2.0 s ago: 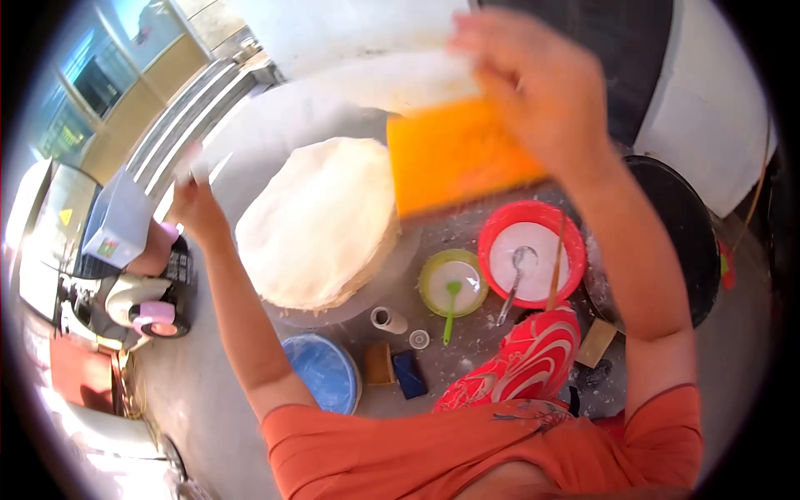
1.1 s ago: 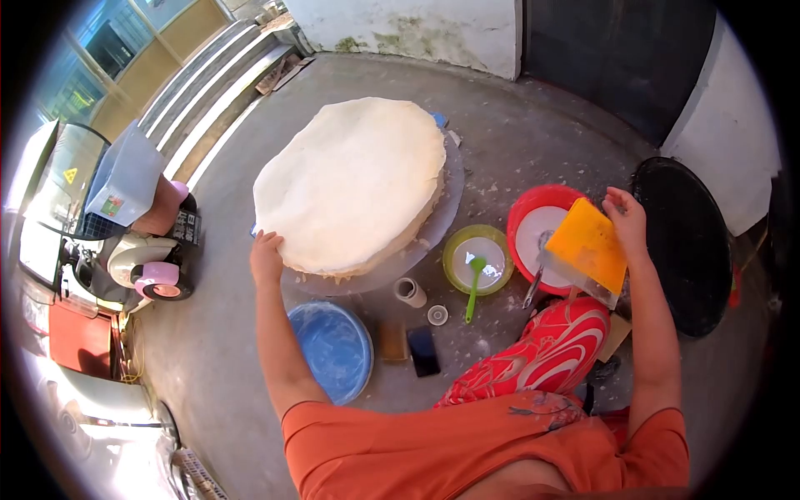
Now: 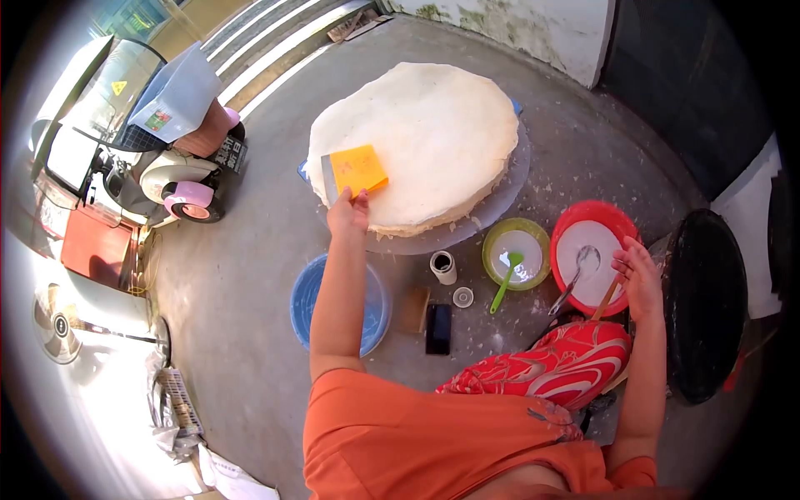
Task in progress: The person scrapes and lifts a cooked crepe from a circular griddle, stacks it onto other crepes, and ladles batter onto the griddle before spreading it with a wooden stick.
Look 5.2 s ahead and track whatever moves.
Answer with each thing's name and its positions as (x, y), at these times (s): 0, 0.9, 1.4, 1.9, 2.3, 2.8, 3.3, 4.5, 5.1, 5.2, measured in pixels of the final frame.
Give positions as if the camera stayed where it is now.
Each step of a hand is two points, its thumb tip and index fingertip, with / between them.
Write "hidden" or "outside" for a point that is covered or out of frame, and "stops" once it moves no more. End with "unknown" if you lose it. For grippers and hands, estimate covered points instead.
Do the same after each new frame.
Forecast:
long wooden spreading stick: (609, 292) (609, 292) (612, 281) (642, 266) (713, 334) (703, 383) (598, 279) (649, 306) (659, 334) (660, 334)
green plastic spatula: (506, 280) (506, 280) (506, 280) (506, 280) (506, 280) (506, 280) (513, 266) (529, 271) stops
left hand: (347, 186)/(351, 188) (462, 191)/(453, 170) (530, 229)/(542, 207) (554, 309)/(562, 300) (534, 312)/(539, 306) (531, 309)/(535, 302) (509, 295)/(505, 281) (590, 277)/(594, 289) (580, 282)/(577, 277) (572, 286)/(569, 281)
right hand: (633, 248)/(625, 240) (641, 313)/(637, 309) (590, 316)/(594, 321) (634, 322)/(633, 324) (687, 374)/(694, 370) (668, 397)/(682, 391) (624, 312)/(622, 300) (652, 378)/(655, 374) (650, 402)/(654, 398) (651, 402)/(654, 399)

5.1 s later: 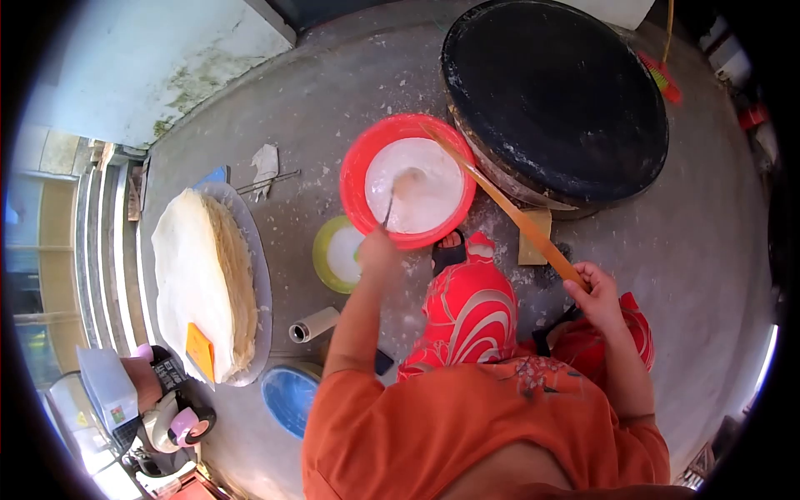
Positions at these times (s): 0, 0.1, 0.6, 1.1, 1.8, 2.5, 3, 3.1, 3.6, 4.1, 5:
long wooden spreading stick: (509, 209) (509, 208) (515, 206) (519, 202) (527, 155) (585, 135) (546, 85) (545, 86) (556, 92) (539, 73) (528, 57)
metal ladle: (391, 206) (407, 209) (399, 195) (416, 206) (386, 219) (421, 85) (468, 81) (465, 84) (468, 73) outside (408, 220)
left hand: (392, 240)/(389, 235) (398, 240)/(394, 237) (406, 221)/(403, 226) (419, 234)/(417, 240) (373, 255)/(392, 254) (427, 122)/(442, 114) (488, 111)/(492, 104) (487, 114)/(490, 107) (482, 94)/(485, 91) outside (411, 229)/(422, 216)
right hand: (567, 286)/(570, 275) (568, 286)/(571, 276) (576, 285)/(578, 272) (583, 286)/(585, 275) (603, 266)/(594, 254) (632, 225)/(634, 199) (595, 147)/(589, 121) (595, 145)/(589, 120) (604, 149)/(597, 124) (584, 119)/(572, 94) (571, 109)/(562, 87)

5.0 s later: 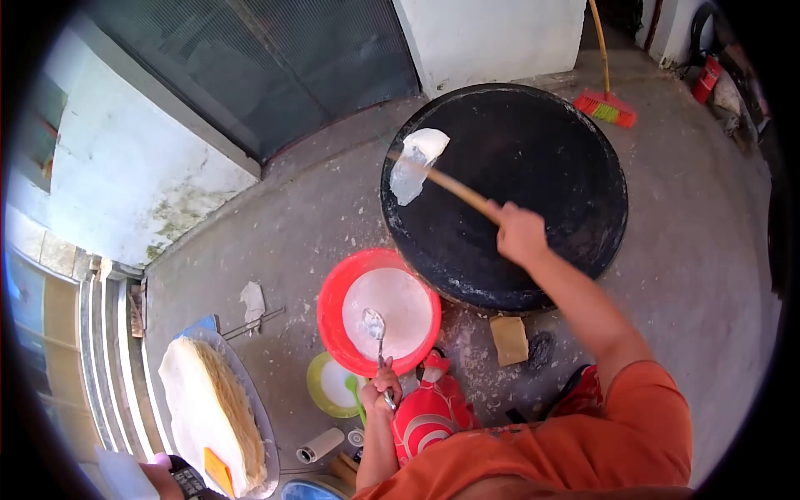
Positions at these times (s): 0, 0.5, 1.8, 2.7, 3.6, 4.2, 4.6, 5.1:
long wooden spreading stick: (452, 186) (469, 155) (513, 141) (546, 138) (600, 148) (588, 154) (588, 165) (518, 173)
metal ladle: (381, 355) (380, 353) (379, 353) (382, 349) (355, 357) (371, 362) (365, 370) (362, 364)
left hand: (380, 370)/(387, 358) (380, 368)/(388, 359) (378, 367)/(387, 357) (380, 366)/(388, 358) (354, 373)/(362, 363) (371, 383)/(385, 369) (363, 386)/(374, 376) (363, 381)/(374, 378)
right hand: (506, 226)/(493, 206) (506, 193)/(498, 175) (537, 190)/(535, 173) (564, 193)/(567, 164) (619, 181)/(614, 169) (604, 183)/(596, 172) (603, 203)/(599, 195) (562, 209)/(554, 199)

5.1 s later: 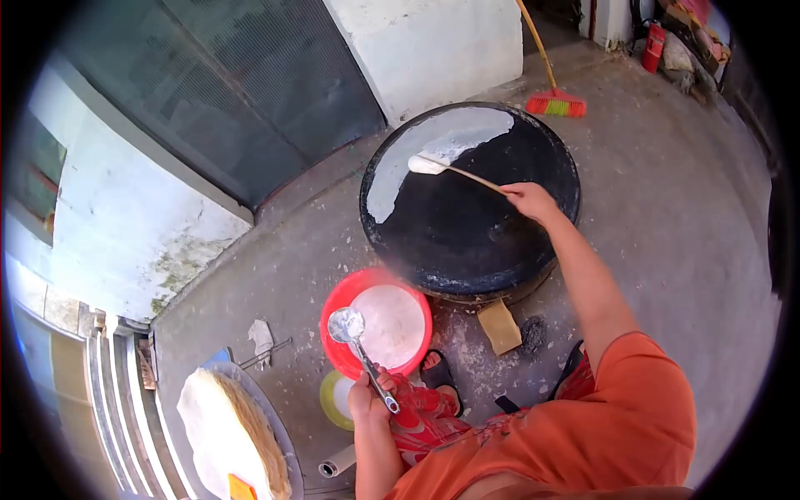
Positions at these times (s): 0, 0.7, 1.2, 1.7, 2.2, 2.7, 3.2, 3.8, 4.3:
long wooden spreading stick: (468, 175) (459, 201) (435, 226) (445, 272) (362, 247) (374, 262) (416, 280) (419, 294) (483, 280)
metal ladle: (361, 355) (367, 361) (367, 362) (366, 371) (357, 375) (356, 376) (357, 380) (361, 378) (366, 378)
left hand: (364, 370)/(373, 366) (365, 372)/(377, 369) (367, 373)/(379, 370) (366, 382)/(379, 379) (360, 388)/(372, 385) (359, 389)/(371, 385) (358, 392)/(371, 390) (360, 390)/(373, 387) (365, 389)/(379, 387)
right hand: (511, 196)/(503, 191) (509, 214)/(500, 211) (476, 241)/(468, 235) (496, 300)/(490, 289) (400, 300)/(393, 274) (396, 314)/(395, 284) (422, 328)/(430, 297) (439, 346)/(436, 315) (495, 346)/(498, 312)

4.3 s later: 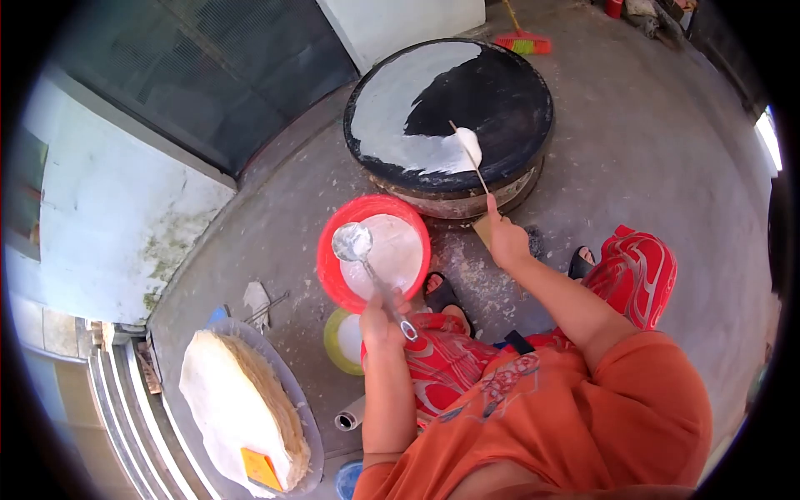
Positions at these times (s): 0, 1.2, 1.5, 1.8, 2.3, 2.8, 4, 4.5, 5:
long wooden spreading stick: (475, 165) (536, 126) (542, 151) (533, 136) (539, 105) (532, 67) (516, 71) (508, 86) (478, 88)
metal ladle: (374, 278) (391, 260) (393, 253) (400, 242) (398, 230) (400, 219) (397, 222) (391, 238) (384, 247)
left hand: (374, 292)/(389, 286) (388, 276)/(403, 270) (389, 268)/(405, 262) (396, 256)/(411, 248) (396, 242)/(409, 237) (397, 234)/(412, 226) (396, 239)/(411, 232) (390, 255)/(406, 246) (385, 264)/(399, 254)
right hand: (498, 232)/(495, 194) (571, 169)/(562, 149) (583, 183)/(571, 163) (575, 152)/(562, 129) (581, 120)/(568, 111) (567, 80)/(554, 72) (532, 84)/(523, 79) (528, 103)/(521, 99) (512, 101)/(506, 98)

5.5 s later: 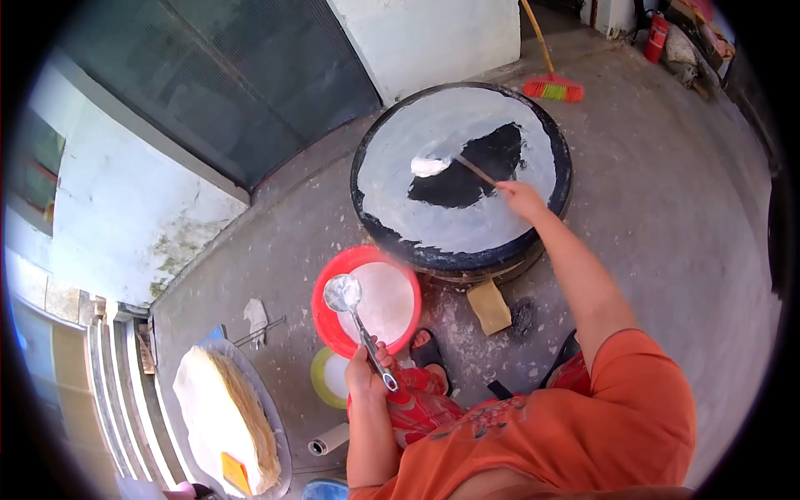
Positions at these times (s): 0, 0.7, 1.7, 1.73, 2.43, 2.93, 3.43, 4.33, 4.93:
long wooden spreading stick: (476, 171) (451, 201) (476, 204) (480, 201) (545, 173) (548, 166) (506, 199) (449, 240) (529, 209)
right hand: (506, 192)/(497, 186) (492, 236)/(482, 221) (518, 243)/(512, 225) (525, 235)/(519, 218) (567, 207)/(566, 196) (570, 195)/(564, 186) (539, 223)/(534, 216) (493, 282)/(484, 262) (550, 264)/(546, 237)

